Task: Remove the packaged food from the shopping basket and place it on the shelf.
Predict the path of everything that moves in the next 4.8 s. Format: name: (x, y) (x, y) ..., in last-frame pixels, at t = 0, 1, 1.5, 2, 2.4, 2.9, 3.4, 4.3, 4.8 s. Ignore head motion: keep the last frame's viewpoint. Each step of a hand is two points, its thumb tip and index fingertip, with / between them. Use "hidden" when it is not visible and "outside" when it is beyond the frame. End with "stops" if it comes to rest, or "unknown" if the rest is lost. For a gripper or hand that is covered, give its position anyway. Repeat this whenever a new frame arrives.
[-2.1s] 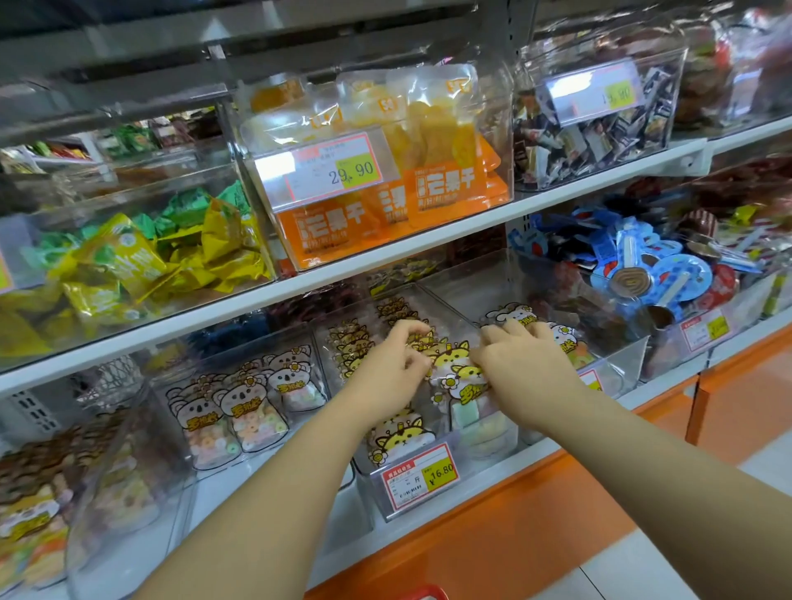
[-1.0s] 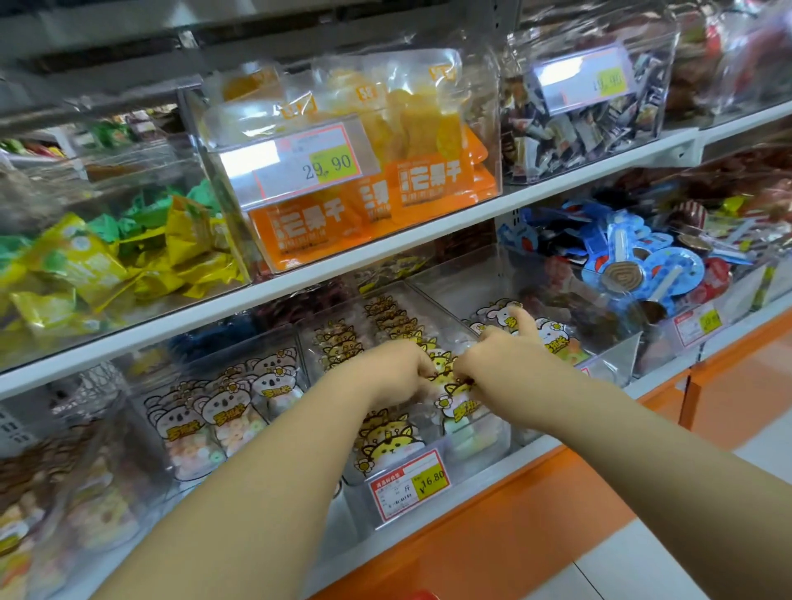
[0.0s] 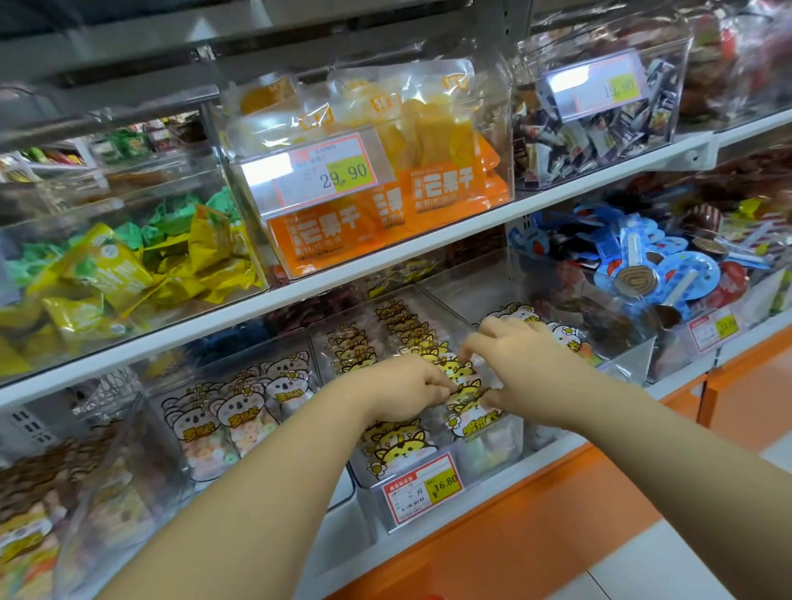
tiger-topped candy packs: (483, 433) (478, 433) (481, 428) (477, 422) (472, 415) (476, 406) (484, 420) stops
left hand: (447, 389)/(454, 388) (429, 382)/(428, 383) (440, 384)/(447, 396) (449, 402)/(443, 402) (443, 404)/(426, 413) (421, 403)/(416, 382) (366, 509)/(375, 472) outside outside
right hand: (478, 398)/(460, 367) (482, 379)/(477, 387) (474, 410)/(454, 372) (485, 457)/(487, 440) (482, 448)/(487, 445) (462, 436)/(438, 423) (414, 533)/(392, 500) outside outside

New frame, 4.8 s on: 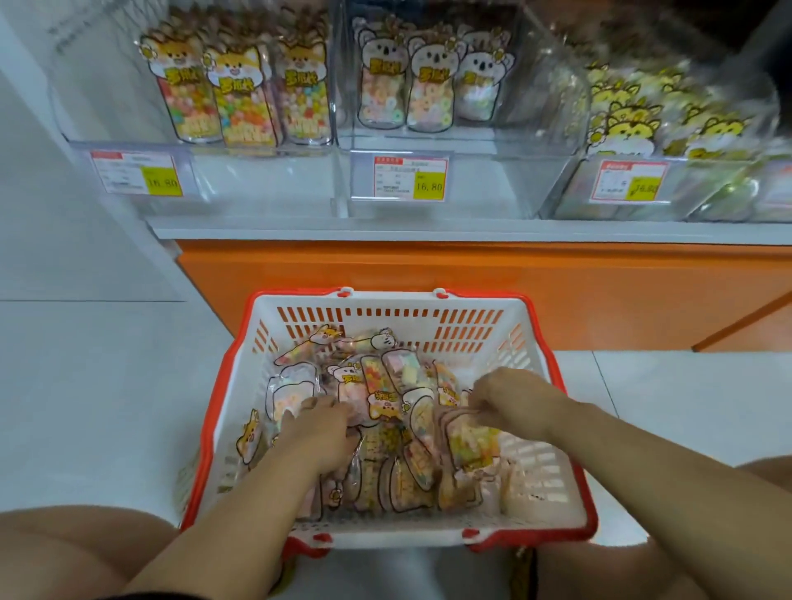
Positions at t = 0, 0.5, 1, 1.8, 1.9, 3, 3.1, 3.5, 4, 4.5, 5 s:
fox-topped colorful candy packs: (470, 443) (473, 281) (373, 318) (396, 334) (391, 329) (205, 102) (213, 109) (181, 113) (193, 124) (196, 118) (189, 109)
left hand: (356, 438)/(351, 405) (409, 349)/(440, 372) (314, 286)/(400, 283) (415, 340)/(355, 277) (418, 342)/(375, 295) (185, 108)/(159, 64) (192, 114)/(158, 58) (180, 137)/(199, 140) (196, 160)/(215, 165) (211, 176)/(226, 157) (212, 150)/(223, 144)
right hand: (474, 418)/(489, 423) (507, 277)/(525, 308) (396, 403)/(375, 357) (437, 305)/(410, 293) (443, 282)/(401, 275) (211, 136)/(205, 98) (213, 139)/(210, 115) (214, 130)/(233, 126) (237, 135)/(238, 129) (245, 144)/(245, 136) (250, 155)/(256, 146)

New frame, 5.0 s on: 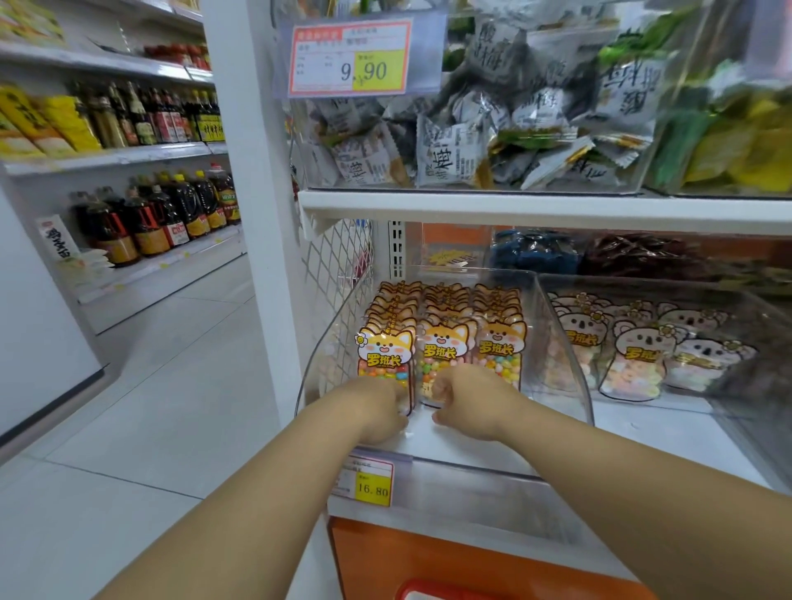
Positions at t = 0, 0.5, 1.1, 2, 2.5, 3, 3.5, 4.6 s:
left hand: (402, 414)/(406, 399) (469, 528)/(485, 498) outside outside outside outside outside outside
right hand: (433, 416)/(437, 403) (566, 574)/(542, 544) outside outside outside outside outside outside

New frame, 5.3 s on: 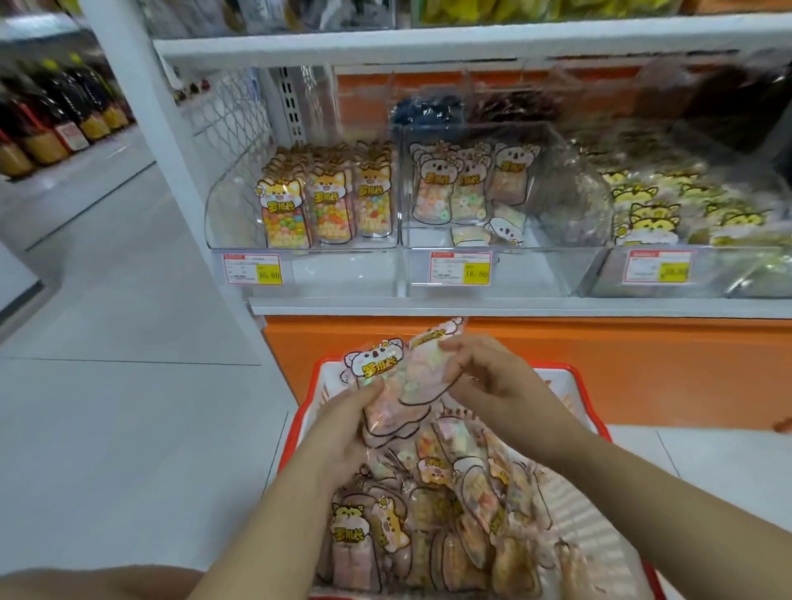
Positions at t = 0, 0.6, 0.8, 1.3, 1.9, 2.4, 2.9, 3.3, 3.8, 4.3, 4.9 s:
koala-topped ring candy packs: (396, 388) (444, 300) (452, 243) (455, 172) (462, 180) (475, 214) (517, 207) stops
single koala candy pack: (488, 231) (488, 231) (488, 231) (471, 256) (493, 237) (518, 194) hidden hidden hidden hidden hidden
left hand: (386, 384)/(394, 393) (450, 259)/(464, 293) (476, 228)/(440, 236) (478, 149)/(420, 143) (473, 178)/(425, 143) (483, 202)/(432, 187) (529, 207)/(493, 199) (534, 214)/(486, 196) (517, 227)/(477, 168) (518, 235)/(497, 186) (477, 208)/(489, 202)
right hand: (450, 389)/(444, 393) (486, 334)/(486, 331) (506, 292)/(496, 279) (484, 236)/(482, 217) (489, 220)/(490, 217) (502, 170)/(516, 148) (510, 137)/(512, 157) (527, 201)/(501, 163) (530, 219)/(519, 193) (510, 247)/(516, 194) (502, 241)/(515, 195)

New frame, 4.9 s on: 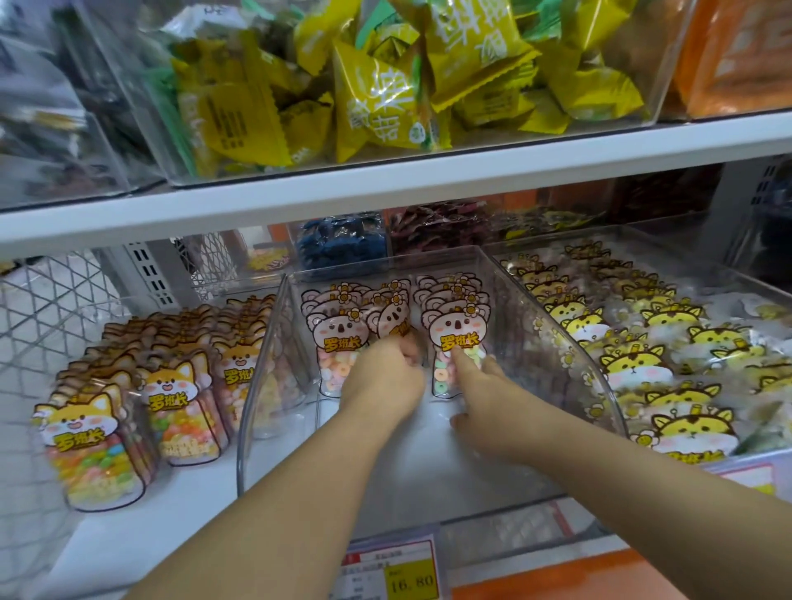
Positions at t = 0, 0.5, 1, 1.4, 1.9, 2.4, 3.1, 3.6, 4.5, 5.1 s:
left hand: (410, 368)/(424, 355) (416, 396)/(405, 352) (401, 409)/(403, 359) (393, 395)/(401, 364) (409, 391)/(410, 368) outside outside outside outside outside
right hand: (453, 415)/(457, 342) (444, 414)/(456, 347) (458, 408)/(435, 345) (457, 406)/(430, 351) (453, 405)/(428, 366) outside outside outside outside outside

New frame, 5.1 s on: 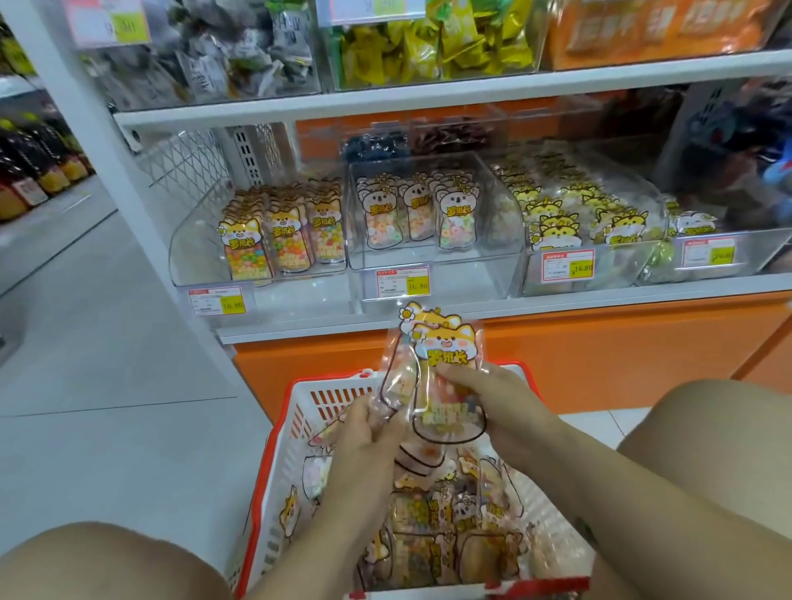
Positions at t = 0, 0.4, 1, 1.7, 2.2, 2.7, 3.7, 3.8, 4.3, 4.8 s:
fox-topped colorful candy packs: (433, 381) (420, 383) (373, 328) (312, 236) (328, 247) (327, 246) (318, 244) (315, 242) (319, 249) (319, 249)
left hand: (400, 415)/(401, 410) (367, 396)/(357, 369) (380, 353)/(353, 292) (321, 251)/(282, 215) (329, 256)/(309, 259) (320, 265)/(301, 234) (314, 267)/(276, 212) (311, 263)/(277, 207) (369, 378)/(371, 358) (375, 509)/(375, 482)
right hand: (431, 373)/(433, 379) (434, 381)/(427, 388) (367, 328)/(368, 298) (318, 237)/(306, 199) (334, 221)/(317, 193) (332, 244)/(332, 241) (323, 245)/(325, 243) (322, 249)/(320, 244) (393, 371)/(387, 359) (454, 489)/(452, 467)

